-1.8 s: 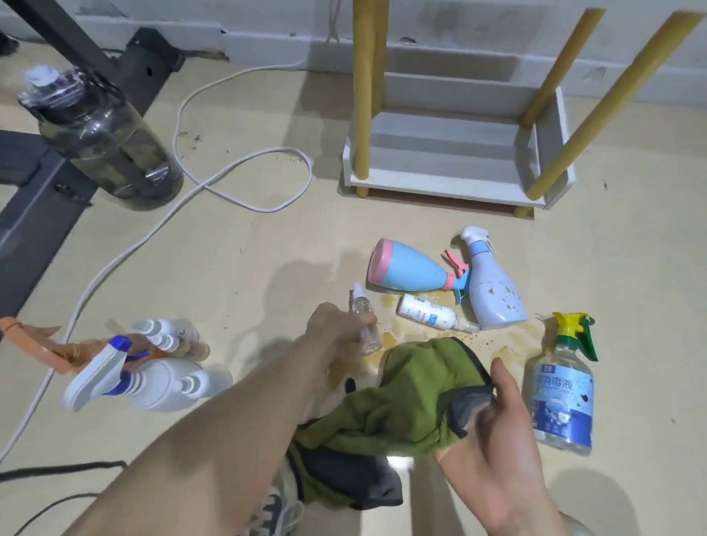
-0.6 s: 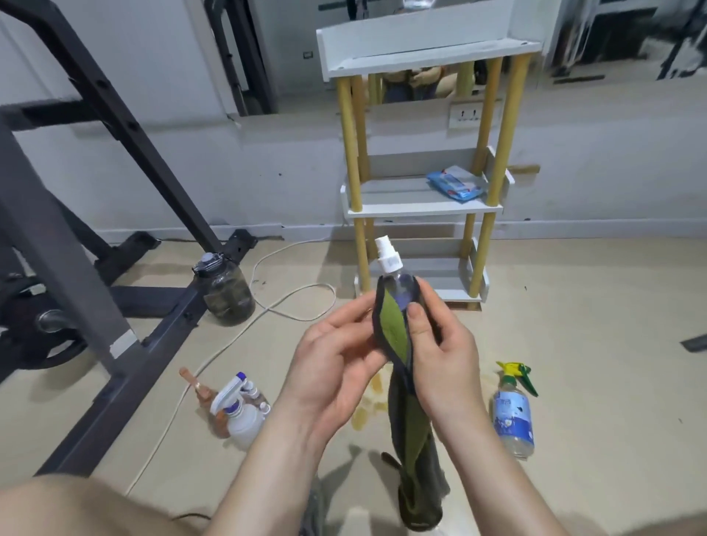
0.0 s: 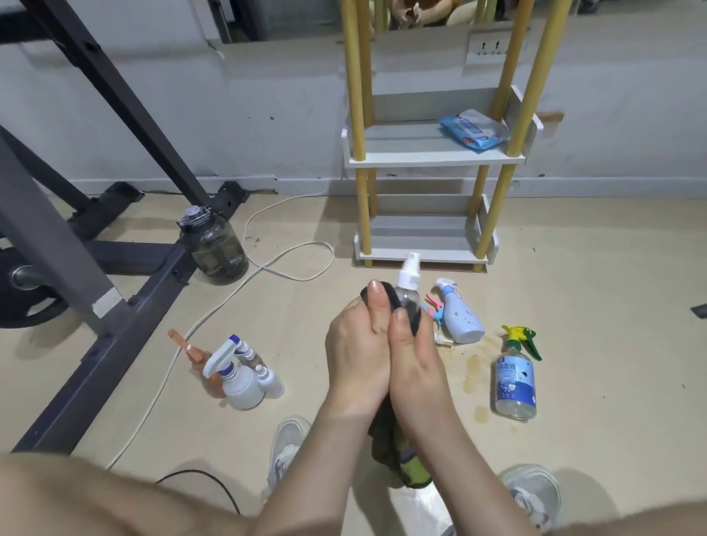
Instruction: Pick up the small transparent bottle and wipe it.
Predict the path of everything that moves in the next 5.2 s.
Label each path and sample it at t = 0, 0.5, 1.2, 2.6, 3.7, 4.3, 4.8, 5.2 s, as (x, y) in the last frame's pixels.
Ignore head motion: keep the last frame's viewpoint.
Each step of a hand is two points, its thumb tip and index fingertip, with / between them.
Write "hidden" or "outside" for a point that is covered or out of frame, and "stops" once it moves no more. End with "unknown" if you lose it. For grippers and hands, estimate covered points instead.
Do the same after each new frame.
small transparent spray bottle with purple label: (407, 301) (387, 297) (394, 346) (360, 328) (382, 344) (374, 368) (360, 383) (363, 382)
green and grey cloth: (392, 425) (401, 404) (382, 398) (386, 380) (417, 418) (403, 426) (394, 419) (397, 435)
left hand: (376, 280)/(390, 323) (405, 305)/(389, 320) (346, 293)/(387, 306) (371, 334)/(390, 353) (387, 336)/(379, 303) (391, 327)/(346, 352) (368, 334)/(339, 379) (379, 330)/(352, 368)
right hand: (400, 306)/(383, 290) (407, 312)/(370, 320) (396, 319)/(399, 307) (387, 374)/(380, 373) (395, 365)/(373, 356) (360, 403)/(375, 362) (366, 401)/(368, 363) (361, 402)/(375, 385)

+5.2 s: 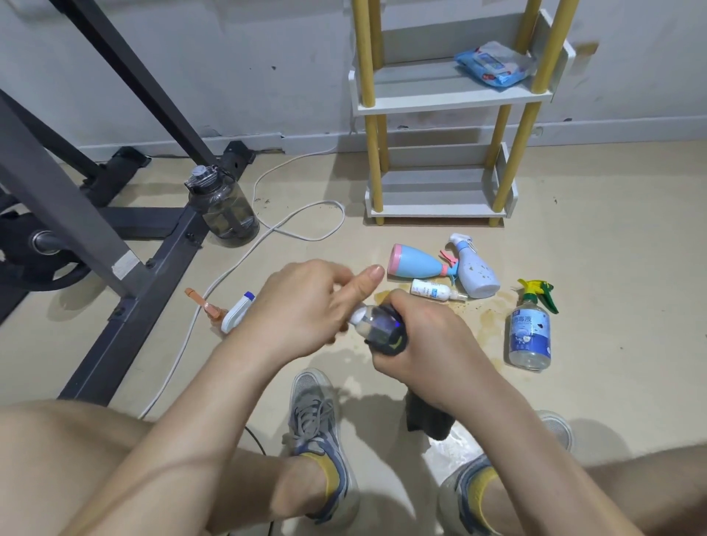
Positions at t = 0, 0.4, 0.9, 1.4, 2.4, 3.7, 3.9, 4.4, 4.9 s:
small transparent spray bottle with purple label: (377, 326) (382, 324) (372, 259) (434, 292) (323, 298) (334, 329) (345, 316) (371, 331) (367, 325)
green and grey cloth: (411, 376) (426, 374) (450, 347) (419, 383) (381, 366) (401, 369) (385, 362) (400, 405) (390, 391)
left hand: (391, 272)/(365, 312) (378, 306)/(393, 302) (331, 250)/(339, 242) (424, 328)/(412, 294) (298, 250)/(294, 290) (357, 282)/(324, 335) (368, 283)/(353, 300) (383, 283)/(361, 309) (384, 319)/(380, 316)
right hand: (375, 346)/(388, 330) (392, 286)/(404, 322) (498, 265)/(468, 300) (423, 293)/(402, 296) (355, 330)/(348, 262) (368, 333)/(376, 329) (386, 298)/(378, 300) (382, 301)/(373, 350) (389, 299)/(390, 338)

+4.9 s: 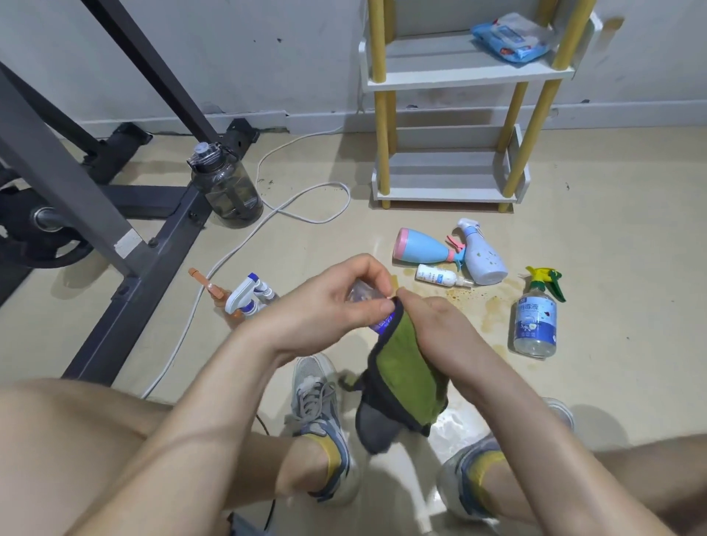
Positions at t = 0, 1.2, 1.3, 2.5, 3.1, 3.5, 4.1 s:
small transparent spray bottle with purple label: (376, 308) (384, 309) (391, 305) (403, 288) (393, 259) (417, 266) (385, 258)
green and grey cloth: (398, 376) (416, 354) (421, 353) (398, 363) (429, 323) (429, 335) (403, 269)
left hand: (394, 302)/(390, 299) (395, 273)/(364, 319) (402, 273)/(389, 306) (387, 255)/(390, 220) (338, 228)/(339, 239) (426, 292)/(398, 241) (392, 298)/(392, 248)
right hand: (398, 282)/(399, 322) (446, 261)/(450, 310) (461, 261)/(443, 299) (383, 277)/(399, 269) (462, 257)/(457, 239) (449, 247)/(427, 240) (376, 294)/(362, 270)

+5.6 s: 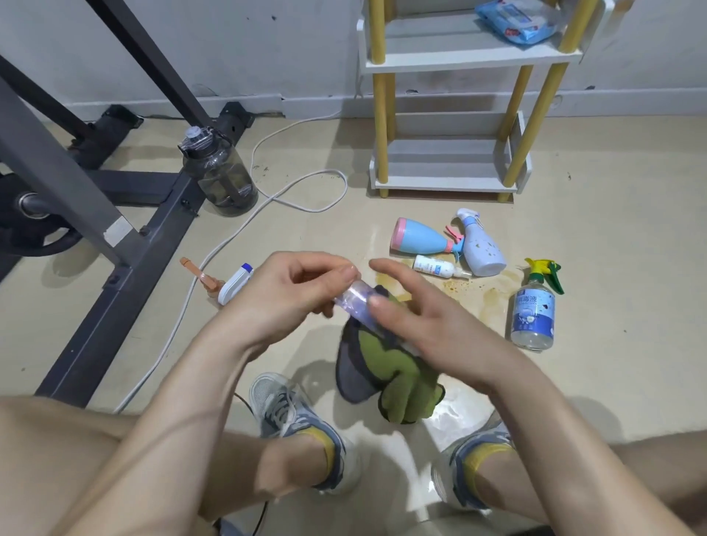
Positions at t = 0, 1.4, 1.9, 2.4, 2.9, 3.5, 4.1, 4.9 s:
small transparent spray bottle with purple label: (359, 304) (370, 271) (382, 323) (384, 288) (332, 322) (269, 329) (275, 327) (276, 325)
green and grey cloth: (387, 365) (392, 316) (401, 393) (359, 298) (350, 332) (349, 350) (355, 340) (379, 321)
left hand: (362, 279)/(362, 289) (372, 292)/(366, 247) (375, 272)/(372, 302) (375, 318)/(371, 300) (315, 321)/(320, 316) (254, 324)/(253, 318) (271, 323)/(268, 317) (357, 278)/(360, 285)
right hand: (363, 299)/(364, 266) (377, 302)/(394, 264) (395, 288)/(381, 314) (384, 291)/(371, 293) (340, 300)/(343, 281) (330, 313)/(331, 305) (355, 310)/(343, 322) (364, 271)/(363, 281)

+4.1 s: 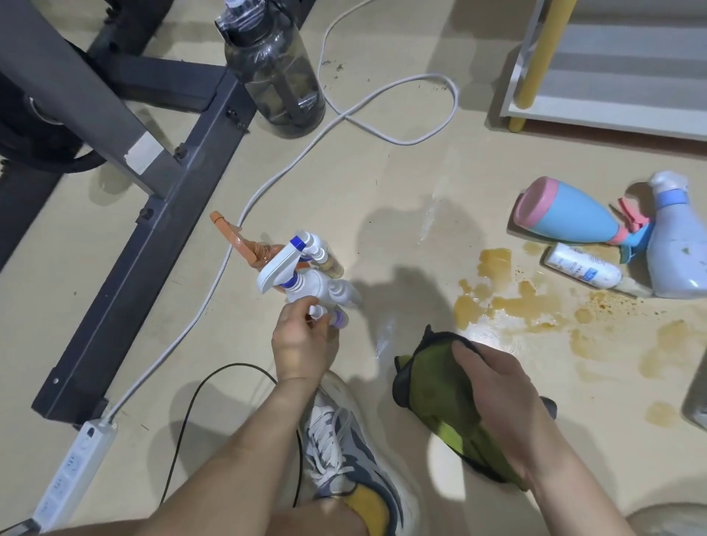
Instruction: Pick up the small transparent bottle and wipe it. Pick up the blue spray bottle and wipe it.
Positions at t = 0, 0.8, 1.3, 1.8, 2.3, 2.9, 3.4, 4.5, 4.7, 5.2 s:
green and grey cloth: (451, 403) (550, 494) hidden outside (696, 442) outside outside hidden outside outside
blue-labelled spray bottle with yellow and green trigger: (697, 398) (697, 398) (697, 398) (697, 398) outside outside outside outside outside outside
left hand: (325, 319)/(322, 309) (520, 391)/(509, 380) unknown
right hand: (457, 350)/(434, 365) (538, 377)/(529, 393) unknown

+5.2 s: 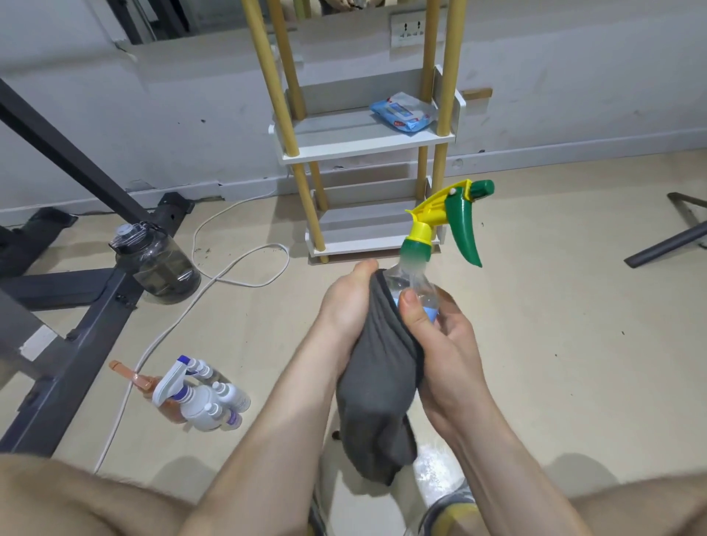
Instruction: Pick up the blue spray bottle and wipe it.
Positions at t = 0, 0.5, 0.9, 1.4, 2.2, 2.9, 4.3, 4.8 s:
green and grey cloth: (379, 381) (385, 384) (410, 402) (386, 415) (374, 414) (412, 384) (364, 411) (381, 443)
blue-labelled spray bottle with yellow and green trigger: (409, 304) (393, 307) (425, 309) (354, 321) (377, 318) (378, 366) (333, 306) (342, 334)
left hand: (374, 260)/(397, 288) (364, 278)/(402, 293) (387, 331)/(390, 361) (385, 301)/(371, 300) (389, 318)/(363, 289) (387, 334)/(386, 335) (318, 263)/(312, 272) (348, 279)/(339, 283)
right hand: (398, 290)/(397, 280) (385, 300)/(391, 283) (453, 281)/(424, 297) (402, 274)/(416, 281) (410, 273)/(373, 295) (407, 216)/(354, 258) (411, 308)/(401, 285) (358, 297)/(342, 314)

